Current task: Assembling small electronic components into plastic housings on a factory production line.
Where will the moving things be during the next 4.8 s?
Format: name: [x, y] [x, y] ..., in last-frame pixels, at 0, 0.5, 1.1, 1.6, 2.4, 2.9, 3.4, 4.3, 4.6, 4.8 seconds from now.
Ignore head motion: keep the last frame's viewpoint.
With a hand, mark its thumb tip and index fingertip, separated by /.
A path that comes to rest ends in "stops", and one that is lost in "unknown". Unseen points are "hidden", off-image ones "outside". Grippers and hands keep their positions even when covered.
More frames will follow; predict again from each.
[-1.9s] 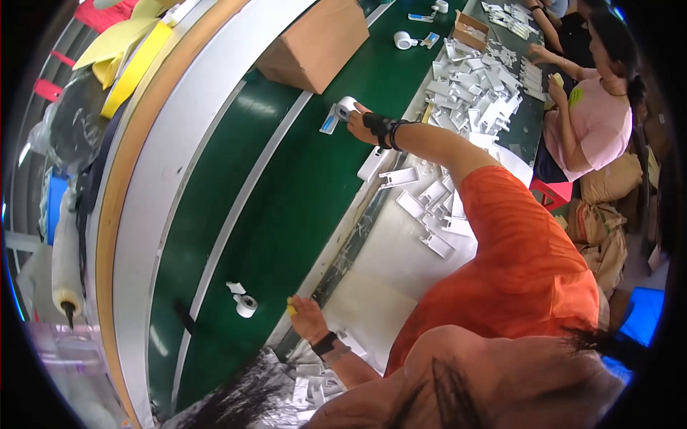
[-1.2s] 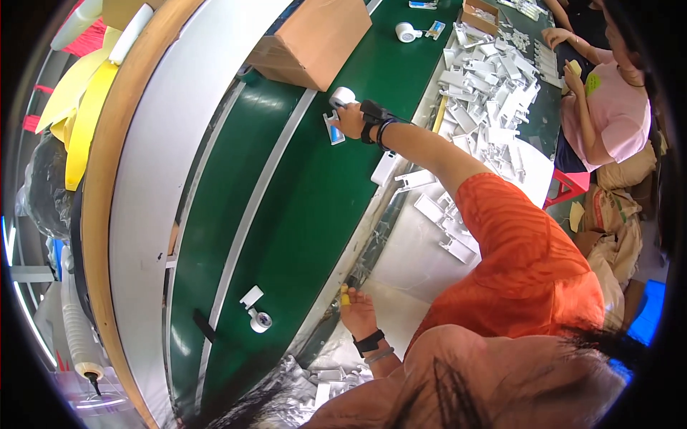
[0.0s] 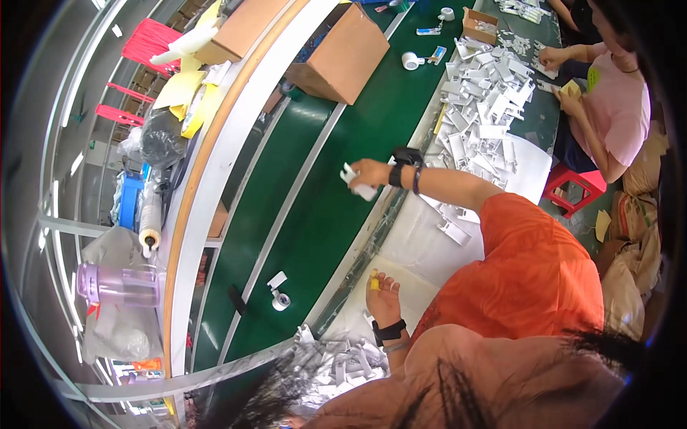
white housing with blue battery and round head: [359, 182] [395, 296] [410, 315] [417, 316] [408, 322] stops
left hand: [373, 281]/[375, 272] [392, 289]/[396, 281] [407, 307]/[414, 296] [391, 313]/[395, 300] [399, 310]/[398, 296] [417, 317]/[402, 298] [421, 316]/[406, 298] stops
right hand: [350, 189]/[351, 183] [402, 302]/[389, 293] [414, 294]/[409, 292] [421, 303]/[419, 308] [416, 299]/[412, 298] [425, 306]/[420, 307] stops

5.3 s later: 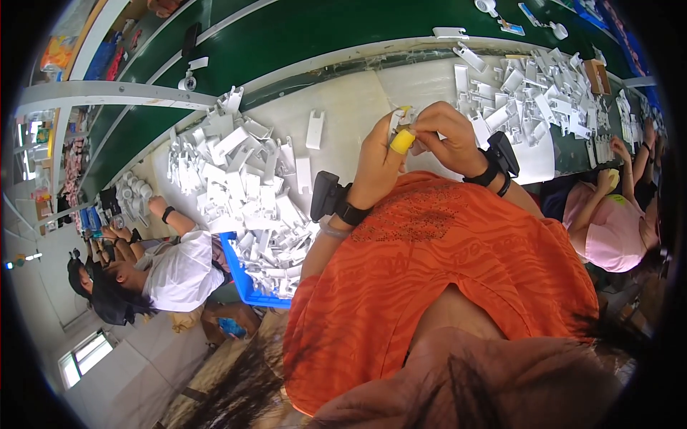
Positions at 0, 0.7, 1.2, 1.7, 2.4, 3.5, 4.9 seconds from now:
white housing with blue battery and round head: [401, 128] [393, 74] [284, 36] [238, 47] stops
white housing with blue battery and round head: [497, 16] [497, 16] [465, 25] [448, 16] [379, 125] [373, 118] [399, 127]
left hand: [406, 132]/[407, 114] [354, 82]/[367, 81] [274, 49]/[284, 46] [334, 63]/[330, 51] [381, 120]/[382, 95] [381, 107]/[396, 104] [400, 139]/[408, 107]
right hand: [417, 135]/[415, 129] [398, 96]/[398, 84] [486, 29]/[485, 28] [464, 7]/[475, 17] [423, 112]/[407, 124] [416, 116]/[416, 106] [419, 132]/[417, 125]

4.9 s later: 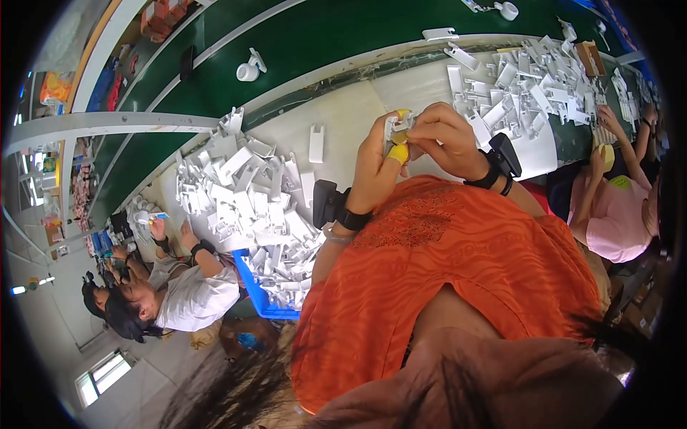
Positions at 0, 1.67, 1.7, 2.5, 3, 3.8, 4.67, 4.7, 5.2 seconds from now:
white housing with blue battery and round head: [398, 135] [292, 73] [299, 63] [252, 60] stops
white housing with blue battery and round head: [491, 9] [491, 9] [491, 9] [446, 11] [431, 78] [400, 137] [400, 133] [400, 133] [401, 139]
left hand: [397, 149]/[402, 116] [274, 70]/[288, 65] [277, 70]/[291, 63] [366, 97]/[373, 93] [384, 101]/[370, 73] [385, 139]/[397, 127] [398, 139]/[405, 118] [398, 140]/[404, 117] [402, 150]/[405, 123]
right hand: [415, 140]/[413, 134] [414, 112]/[407, 98] [421, 103]/[415, 90] [459, 22]/[459, 20] [408, 87]/[400, 85] [414, 145]/[415, 139] [421, 132]/[420, 122] [421, 134]/[420, 125] [419, 142]/[418, 136]

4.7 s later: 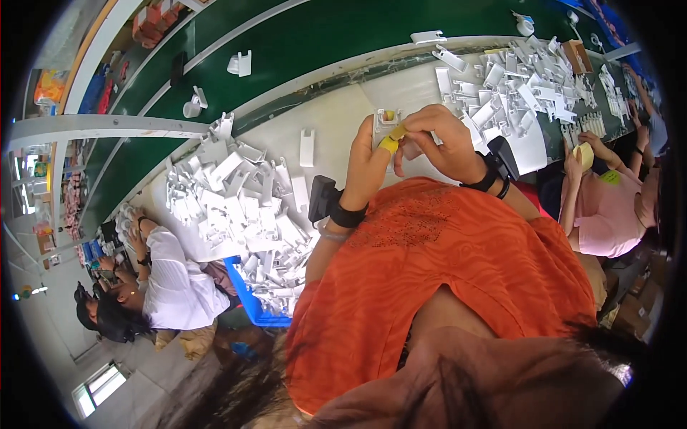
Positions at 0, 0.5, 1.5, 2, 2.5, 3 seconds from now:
white housing with blue battery and round head: [392, 132] [389, 141] [380, 136] [383, 116] [385, 62] [336, 36]
left hand: [389, 140]/[395, 117] [394, 149]/[397, 123] [400, 146]/[398, 122] [394, 140]/[395, 121] [352, 104]/[364, 96] [306, 60]/[311, 56]
right hand: [412, 133]/[411, 124] [411, 141]/[410, 134] [410, 142]/[409, 135] [407, 143]/[406, 136] [403, 127]/[399, 108] [392, 119]/[389, 116]

